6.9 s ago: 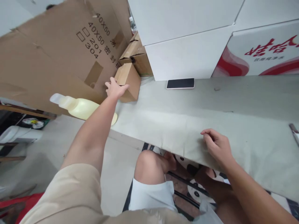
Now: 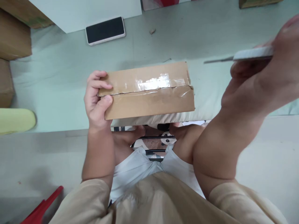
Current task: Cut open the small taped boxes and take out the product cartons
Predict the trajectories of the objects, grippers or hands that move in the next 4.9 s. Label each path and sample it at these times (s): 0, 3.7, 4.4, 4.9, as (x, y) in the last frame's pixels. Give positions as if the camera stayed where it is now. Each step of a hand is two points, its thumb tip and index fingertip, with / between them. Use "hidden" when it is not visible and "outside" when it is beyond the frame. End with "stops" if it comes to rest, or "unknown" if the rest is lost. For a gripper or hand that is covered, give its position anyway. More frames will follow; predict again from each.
small brown cardboard box: (147, 92) (180, 68) stops
yellow snack carton: hidden (147, 181) (114, 141) (72, 77)
left hand: (113, 102)/(108, 94) (128, 196)/(144, 156) (104, 158)/(112, 142) (58, 77)/(76, 93)

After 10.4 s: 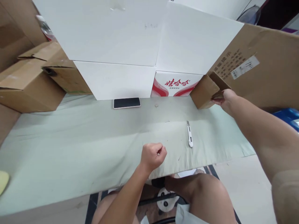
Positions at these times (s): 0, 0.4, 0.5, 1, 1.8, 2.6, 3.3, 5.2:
small brown cardboard box: (29, 86) (29, 86) (29, 86) (29, 86) (25, 107) (159, 136) (181, 142) (181, 141)
white utility knife: (190, 135) (190, 135) (190, 135) (190, 135) hidden (190, 132) (246, 141) (237, 137)
left hand: (162, 146)/(156, 155) (159, 141)/(153, 148) (158, 141)/(152, 148) (96, 141)/(93, 155) (43, 152)/(46, 167) (134, 130)/(134, 118) (165, 148)/(159, 138) (163, 148)/(162, 137)

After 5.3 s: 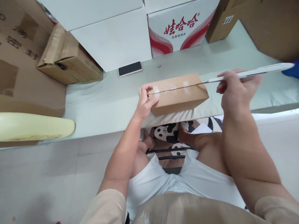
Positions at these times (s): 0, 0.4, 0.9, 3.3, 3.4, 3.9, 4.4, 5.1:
small brown cardboard box: (178, 94) (183, 93) (190, 95) (172, 102) (171, 102) (153, 82) (178, 66) (184, 70)
white utility knife: (252, 73) (206, 82) hidden hidden hidden (197, 89) stops
pink product carton: hidden hidden (180, 95) hidden hidden hidden (282, 104) (162, 120)
left hand: (157, 97)/(152, 88) (155, 95)/(144, 94) (165, 111)/(160, 108) (182, 122)/(183, 118) (182, 121)/(183, 117) (171, 98)/(170, 96) (167, 82)/(168, 78) (166, 132)/(155, 111)
right hand: (225, 72)/(222, 77) (203, 91)/(202, 84) (197, 97)/(201, 91) unknown

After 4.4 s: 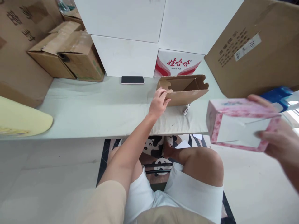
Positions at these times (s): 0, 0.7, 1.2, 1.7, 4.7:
small brown cardboard box: (183, 90) (190, 93) stops
pink product carton: (242, 124) (160, 129) (131, 71) (159, 98) hidden
left hand: (168, 99)/(168, 96) (165, 140)/(154, 121) (129, 75)/(129, 76) (115, 92)/(126, 92) (136, 93)/(138, 97)
right hand: (241, 124)/(245, 97) (160, 143)/(159, 120) unknown

